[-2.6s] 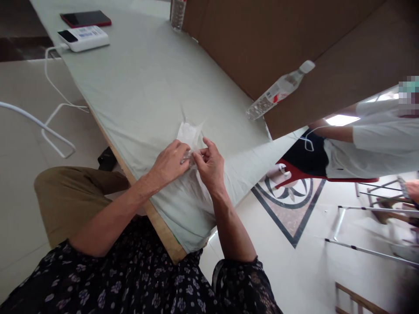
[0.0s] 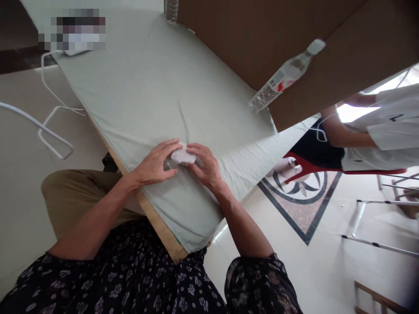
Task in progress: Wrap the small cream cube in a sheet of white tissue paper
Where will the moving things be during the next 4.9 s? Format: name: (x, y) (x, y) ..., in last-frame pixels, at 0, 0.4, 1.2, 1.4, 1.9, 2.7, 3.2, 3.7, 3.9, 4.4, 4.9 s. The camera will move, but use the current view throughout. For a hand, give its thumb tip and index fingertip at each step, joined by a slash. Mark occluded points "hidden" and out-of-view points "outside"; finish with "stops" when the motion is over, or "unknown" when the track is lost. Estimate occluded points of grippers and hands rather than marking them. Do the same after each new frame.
small cream cube with red print: (179, 162) (178, 163) (178, 163) (178, 158) (172, 155) (173, 145) stops
white tissue paper sheet: (182, 157) (178, 159) (178, 159) (178, 157) (172, 155) (173, 147) stops
left hand: (174, 168)/(182, 148) (180, 164)/(182, 151) (179, 160)/(182, 156) (179, 153)/(180, 151) (171, 141)/(174, 147) (160, 130)/(164, 135) (163, 147)/(162, 123) (170, 155)/(170, 126) stops
right hand: (185, 162)/(184, 154) (184, 153)/(183, 156) (181, 144)/(181, 147) (180, 145)/(180, 146) (178, 159)/(172, 156) (177, 155)/(183, 132) (197, 142)/(201, 133) (194, 146)/(199, 135) (200, 151)/(207, 141) (234, 155)/(235, 149) (180, 150)/(179, 138)

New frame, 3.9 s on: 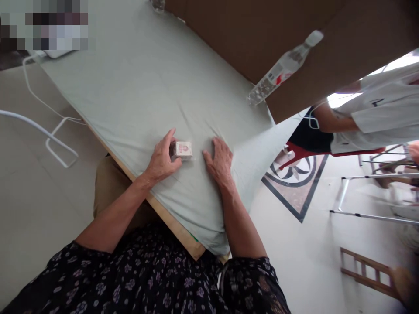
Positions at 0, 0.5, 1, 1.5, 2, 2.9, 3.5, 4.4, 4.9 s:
small cream cube with red print: (183, 150) (181, 150) (181, 149) (181, 152) (184, 155) (187, 156) (190, 152) (190, 152) (216, 143)
white tissue paper sheet: (183, 151) (181, 151) (182, 150) (181, 151) (190, 140) (191, 142) (189, 145) (191, 150) (190, 149)
left hand: (178, 159)/(176, 128) (175, 158)/(173, 127) (176, 159)/(174, 128) (184, 158)/(177, 129) (190, 162)/(183, 132) (185, 156)/(183, 141) (160, 142)/(158, 142) (169, 147)/(171, 147) (179, 160)/(180, 146)
right hand: (204, 151)/(210, 140) (238, 152)/(239, 146) (187, 154)/(184, 141) (185, 136)/(182, 138) (200, 103)/(198, 107) (205, 144)/(205, 149) (217, 142)/(218, 147) (202, 177)/(196, 177) (210, 150)/(214, 136)

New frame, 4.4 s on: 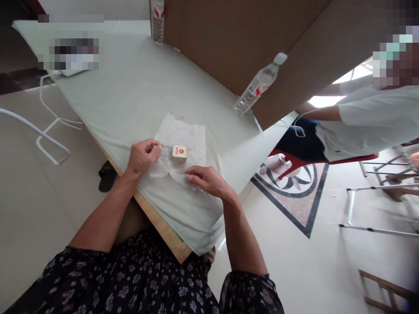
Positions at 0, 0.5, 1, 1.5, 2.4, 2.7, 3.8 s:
small cream cube with red print: (179, 153) (204, 144) (225, 147) (225, 147) (182, 149) stops
white tissue paper sheet: (179, 150) (181, 150) (178, 151) (178, 149) (180, 149) (180, 149) (183, 141)
left hand: (159, 146)/(161, 147) (169, 160)/(171, 148) (174, 165)/(173, 145) (169, 162)/(171, 144) (167, 163)/(171, 140) (166, 164)/(172, 141) (173, 151)/(172, 152)
right hand: (189, 174)/(184, 175) (199, 151)/(203, 139) (191, 160)/(194, 144) (188, 176)/(190, 164) (181, 158)/(178, 141) (181, 159)/(179, 141) (195, 157)/(195, 142)

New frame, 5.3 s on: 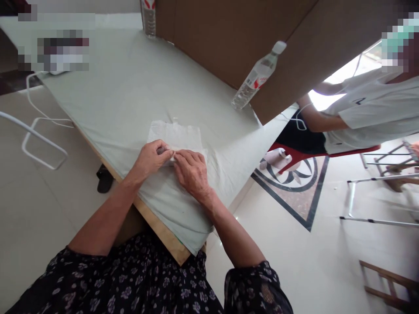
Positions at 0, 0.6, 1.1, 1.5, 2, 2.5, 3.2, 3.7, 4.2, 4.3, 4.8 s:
white tissue paper sheet: (175, 142) (172, 143) (171, 142) (183, 140) (187, 147) (186, 143) (181, 141) (182, 144) (182, 142) (182, 142) (182, 151)
left hand: (171, 151)/(167, 152) (150, 153)/(141, 147) (158, 153)/(155, 147) (171, 154)/(171, 145) (175, 155)/(176, 154) (176, 156)/(179, 150) (177, 158)/(180, 149) (179, 155)/(178, 140) (178, 156)/(184, 145) (178, 156)/(183, 150) (180, 155)/(173, 133)
right hand: (175, 162)/(171, 156) (171, 161)/(169, 155) (170, 159)/(169, 157) (172, 159)/(170, 153) (202, 159)/(204, 151) (190, 151)/(202, 138) (183, 151)/(184, 137) (194, 144)/(193, 134) (180, 137)/(188, 138) (180, 136)/(188, 138) (180, 146)/(177, 150)

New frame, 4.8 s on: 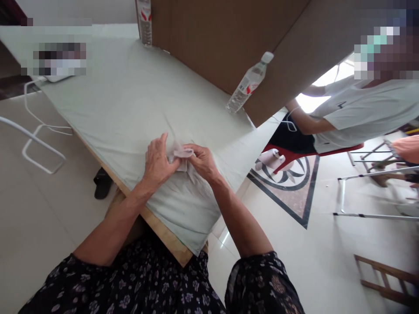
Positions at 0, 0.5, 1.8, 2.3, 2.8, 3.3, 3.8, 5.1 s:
small cream cube with red print: hidden (172, 166) (174, 164) (174, 165) (175, 164) (175, 166) (175, 160) (173, 155)
white tissue paper sheet: (181, 154) (175, 163) (175, 158) (175, 160) (176, 159) (175, 159) (175, 159) (173, 156)
left hand: (179, 159)/(172, 137) (169, 168)/(174, 153) (175, 162)/(172, 141) (175, 164)/(173, 140) (175, 161)/(171, 139) (175, 160)/(171, 139) (174, 154)/(171, 138) (170, 166)/(166, 137)
right hand: (179, 150)/(176, 153) (180, 165)/(174, 154) (179, 159)/(179, 153) (174, 165)/(177, 155) (177, 161)/(183, 142) (180, 148)/(181, 140) (177, 149)/(176, 146) (171, 164)/(177, 141)

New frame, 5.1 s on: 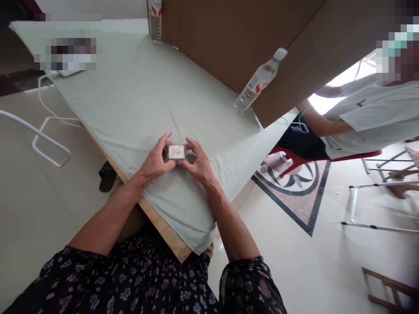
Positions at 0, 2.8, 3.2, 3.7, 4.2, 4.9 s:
small cream cube with red print: (176, 153) (176, 153) (176, 153) (174, 152) (177, 162) (176, 164)
left hand: (173, 163)/(171, 134) (154, 122)/(157, 119) (166, 142)/(170, 134) (174, 161)/(176, 135) (180, 163)/(180, 141) (169, 152)/(176, 141)

